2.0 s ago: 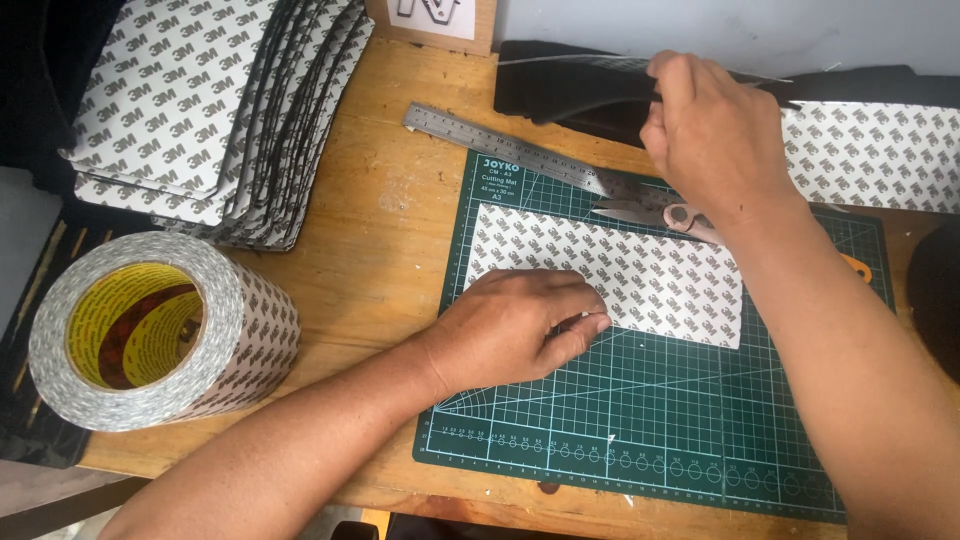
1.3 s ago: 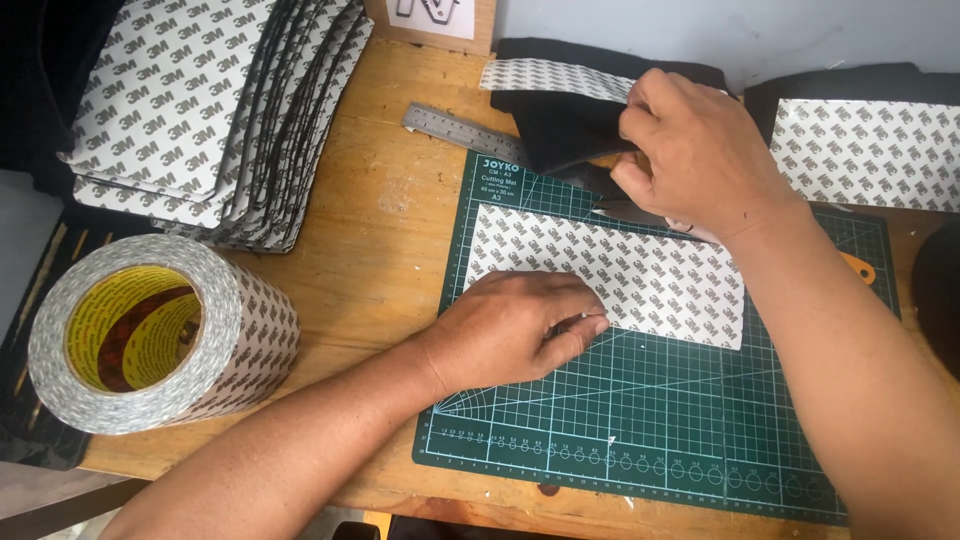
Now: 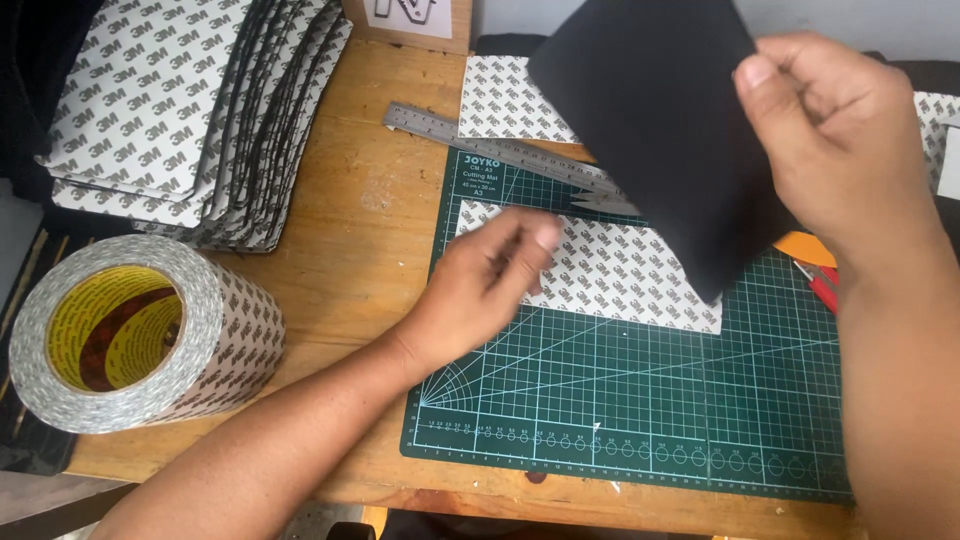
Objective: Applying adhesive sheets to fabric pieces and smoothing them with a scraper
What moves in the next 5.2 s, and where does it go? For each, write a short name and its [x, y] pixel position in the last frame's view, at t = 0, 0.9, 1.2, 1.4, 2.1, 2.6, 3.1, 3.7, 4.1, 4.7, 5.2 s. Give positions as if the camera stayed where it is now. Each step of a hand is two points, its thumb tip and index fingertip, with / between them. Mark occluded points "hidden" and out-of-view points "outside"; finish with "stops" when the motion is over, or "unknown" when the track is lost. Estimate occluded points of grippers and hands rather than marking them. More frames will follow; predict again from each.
black fabric piece: [667, 127] [642, 358] [641, 357] [636, 357] stops
white 3M adhesive sheet: [591, 267] [591, 267] [591, 267] [591, 267] [591, 267] [591, 267] [591, 263] [588, 248] [647, 184] [660, 333] [638, 351]
left hand: [545, 243]/[561, 239] [508, 297]/[477, 315] [494, 307]/[463, 323] [496, 312]/[466, 329] [492, 321]/[460, 339] [474, 272]/[449, 297] [501, 251]/[500, 259] [503, 305]/[509, 297] [504, 301]/[512, 297] [505, 232]/[447, 283] [504, 307]/[495, 309]
right hand: [746, 63]/[726, 73] [674, 333]/[642, 306] [661, 345]/[651, 327] [651, 344]/[650, 331] [806, 263]/[802, 220] [743, 275]/[769, 284] [692, 279]/[734, 256] [714, 252]/[743, 264] [782, 243]/[797, 200] [795, 312]/[791, 268] [755, 323]/[769, 304]

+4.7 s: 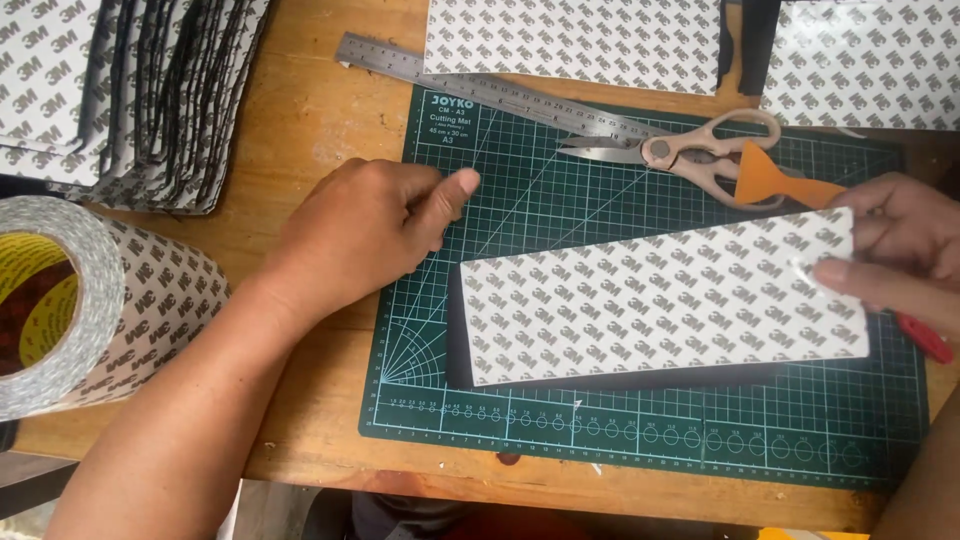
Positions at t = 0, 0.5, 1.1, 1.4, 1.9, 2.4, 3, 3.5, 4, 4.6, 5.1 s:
white 3M adhesive sheet: [660, 299] [631, 320] [611, 315] [608, 324] [605, 319] [602, 319] [605, 321] [611, 314] [601, 315] stops
left hand: [474, 184]/[409, 245] [476, 272]/[466, 274] [469, 254]/[465, 260] [461, 264]/[457, 273] [462, 245]/[455, 254] [532, 309]/[572, 244] [561, 389]/[585, 318] [567, 384]/[586, 315] [571, 376]/[587, 310] [570, 375]/[588, 313] [573, 372]/[592, 307]
right hand: [817, 274]/[818, 223] [770, 287]/[787, 265] [750, 293]/[741, 257] [746, 299]/[742, 280] [744, 310]/[752, 295] [740, 310]/[751, 298] [740, 312]/[749, 296] [683, 351]/[668, 248] [649, 389]/[640, 269] [661, 403]/[664, 288] [660, 408]/[668, 289]

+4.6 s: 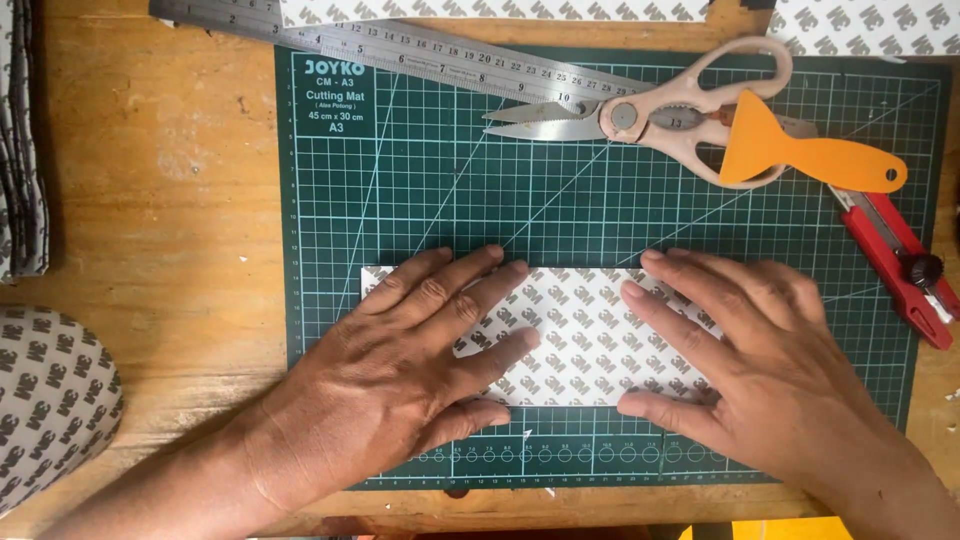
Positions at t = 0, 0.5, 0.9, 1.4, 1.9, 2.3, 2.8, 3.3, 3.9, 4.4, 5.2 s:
left hand: [511, 416]/[532, 339] [514, 414]/[535, 333] [512, 417]/[523, 341] [520, 424]/[528, 331] [521, 423]/[527, 336] [511, 423]/[531, 336] [495, 437]/[514, 318] [371, 326]/[372, 287] [385, 366]/[337, 341] [374, 352]/[343, 345] [380, 373]/[348, 344]
right hand: [621, 410]/[626, 289] [620, 414]/[630, 294] [620, 421]/[630, 299] [623, 427]/[646, 304] [678, 394]/[688, 321] [705, 378]/[709, 317] [761, 350]/[733, 317] [727, 353]/[716, 308] stops

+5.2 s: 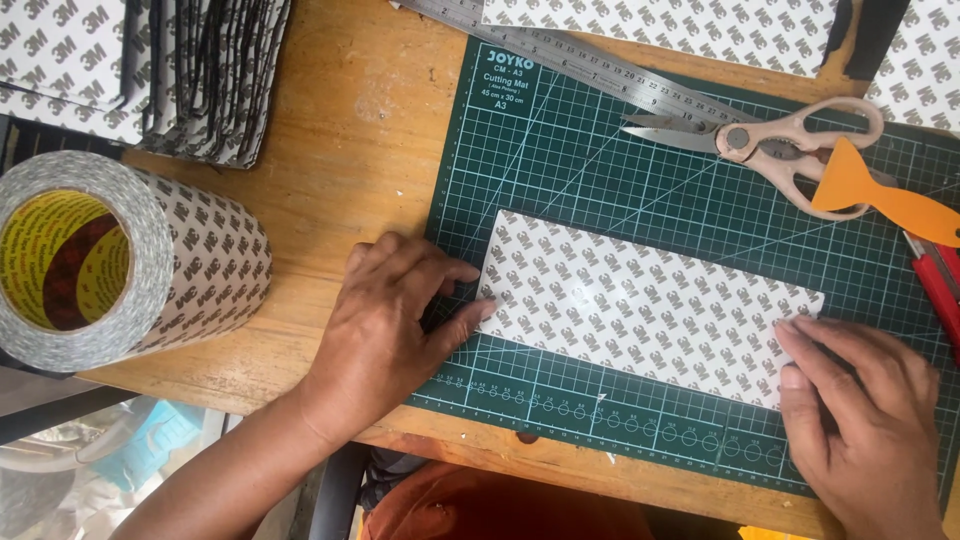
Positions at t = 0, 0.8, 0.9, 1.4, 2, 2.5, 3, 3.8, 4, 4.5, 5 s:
right hand: [787, 367]/[781, 327] [790, 365]/[784, 326] [797, 368]/[784, 324] [809, 377]/[809, 317] [851, 380]/[855, 325] [875, 399]/[904, 336] [803, 375]/[843, 323] [799, 370]/[837, 312] [799, 369]/[836, 313] [799, 369]/[828, 314] [795, 369]/[821, 314]

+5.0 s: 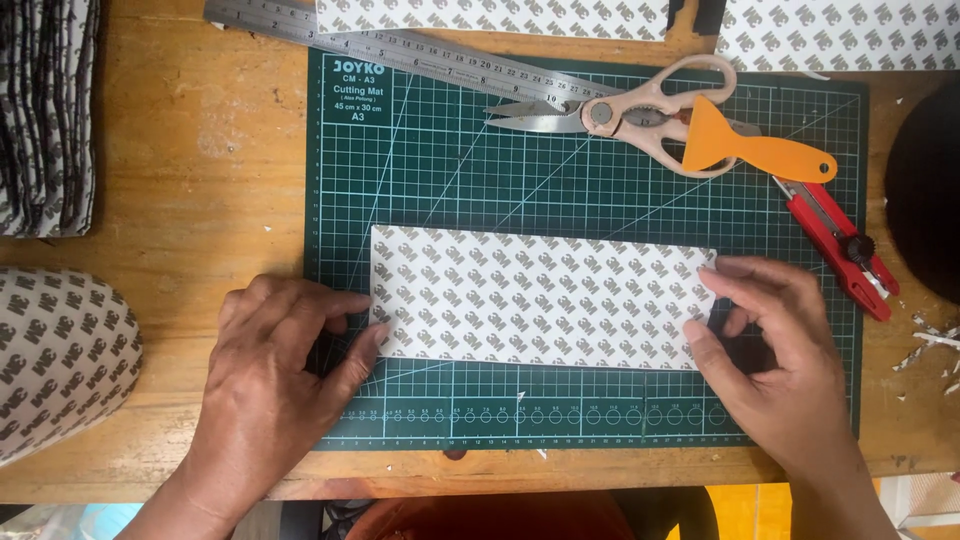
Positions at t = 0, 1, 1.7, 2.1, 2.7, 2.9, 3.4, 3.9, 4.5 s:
white 3M adhesive sheet: [538, 299] [543, 297] [566, 304] [535, 290] [498, 275] [475, 267] [456, 280] [354, 198] [457, 150]
left hand: [385, 335]/[362, 304] [386, 331]/[362, 306] [373, 328]/[356, 293] [399, 346]/[376, 292] [512, 258]/[506, 176] [500, 245]/[498, 187] [562, 355]/[545, 298] [539, 411]/[488, 297] [535, 351]/[532, 304]
right hand: [690, 333]/[703, 276] [695, 334]/[712, 274] [742, 321]/[799, 250] [717, 285]/[755, 189] [681, 258]/[690, 183] [660, 268]/[670, 180] [681, 295]/[662, 231] [568, 377]/[532, 333] [553, 332]/[536, 285]

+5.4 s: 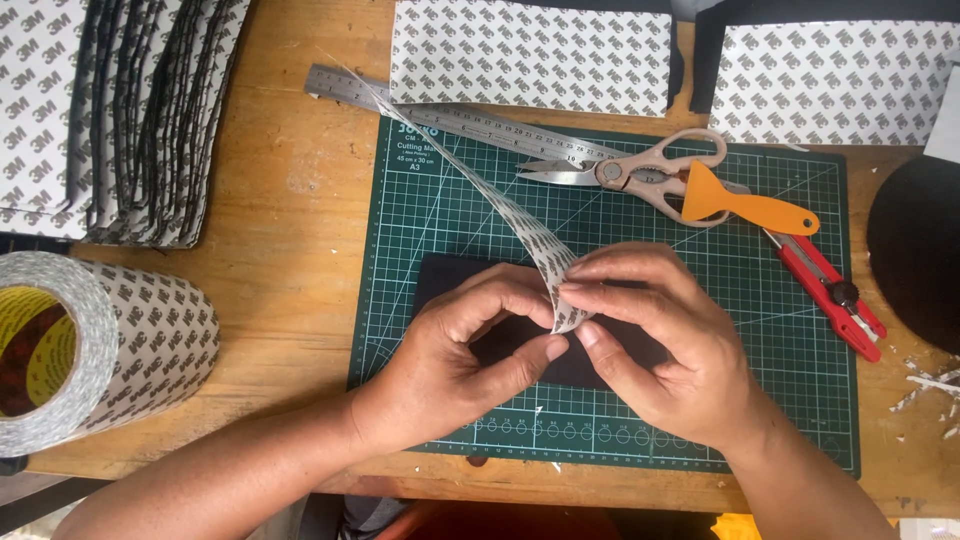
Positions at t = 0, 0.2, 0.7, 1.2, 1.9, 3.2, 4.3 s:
white 3M adhesive sheet: [495, 202] [490, 200] [457, 162] [457, 170] [453, 175] [440, 179] [446, 179]
right hand: [581, 330]/[567, 290] [589, 341]/[570, 294] [580, 333]/[570, 308] [571, 337]/[569, 313] [573, 342]/[567, 315] [564, 341]/[564, 318] [568, 331]/[563, 318]

